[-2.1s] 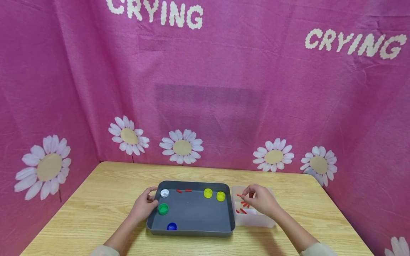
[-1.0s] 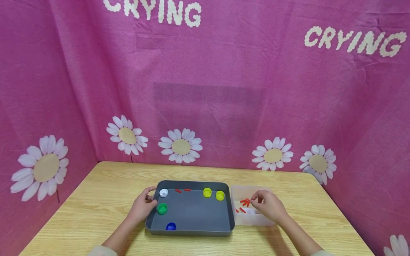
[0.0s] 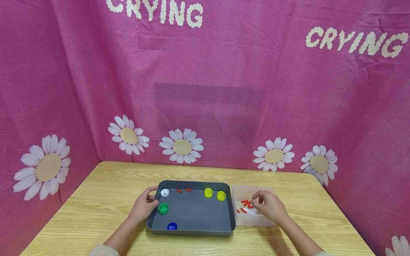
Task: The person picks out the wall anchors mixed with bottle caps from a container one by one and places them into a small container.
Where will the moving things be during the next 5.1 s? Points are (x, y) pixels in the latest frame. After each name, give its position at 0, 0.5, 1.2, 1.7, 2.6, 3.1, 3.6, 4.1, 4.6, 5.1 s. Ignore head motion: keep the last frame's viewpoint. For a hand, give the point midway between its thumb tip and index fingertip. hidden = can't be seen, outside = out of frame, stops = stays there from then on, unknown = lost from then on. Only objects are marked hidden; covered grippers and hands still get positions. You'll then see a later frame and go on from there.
right hand: (252, 198) (251, 196) (229, 186) (210, 187) (190, 190) stops

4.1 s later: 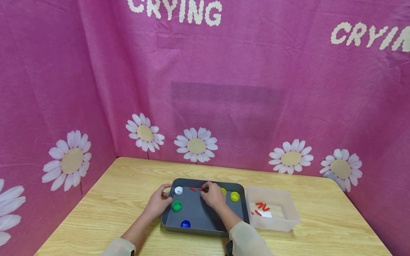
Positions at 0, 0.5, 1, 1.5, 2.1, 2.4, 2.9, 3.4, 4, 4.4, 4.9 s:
red plastic wall anchor: (202, 189) (202, 189) (202, 189) (201, 190) (201, 190) (201, 192) (203, 190) (207, 186) (220, 183) (230, 183) (243, 187)
right hand: (204, 188) (204, 189) (204, 189) (204, 190) (205, 189) (204, 191) (207, 188) (211, 186) (223, 184) (233, 184) (246, 187)

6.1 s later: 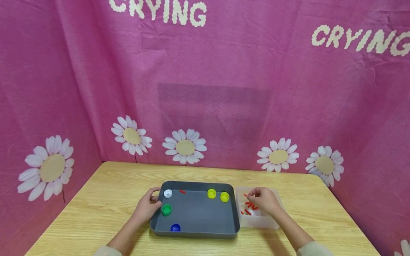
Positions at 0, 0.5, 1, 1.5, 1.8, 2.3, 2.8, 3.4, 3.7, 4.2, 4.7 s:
right hand: (249, 196) (249, 193) (239, 185) (222, 183) (213, 185) (200, 188) (192, 190) (187, 191) stops

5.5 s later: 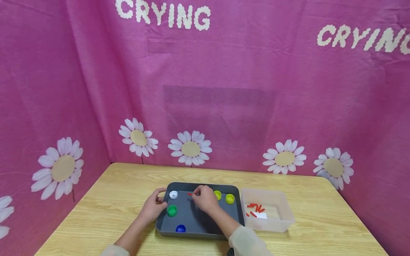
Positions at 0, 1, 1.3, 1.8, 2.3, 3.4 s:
red plastic wall anchor: (191, 195) (199, 195) (204, 195) (217, 193) (228, 192) (254, 201)
right hand: (196, 193) (204, 194) (210, 193) (222, 192) (234, 192) (257, 200)

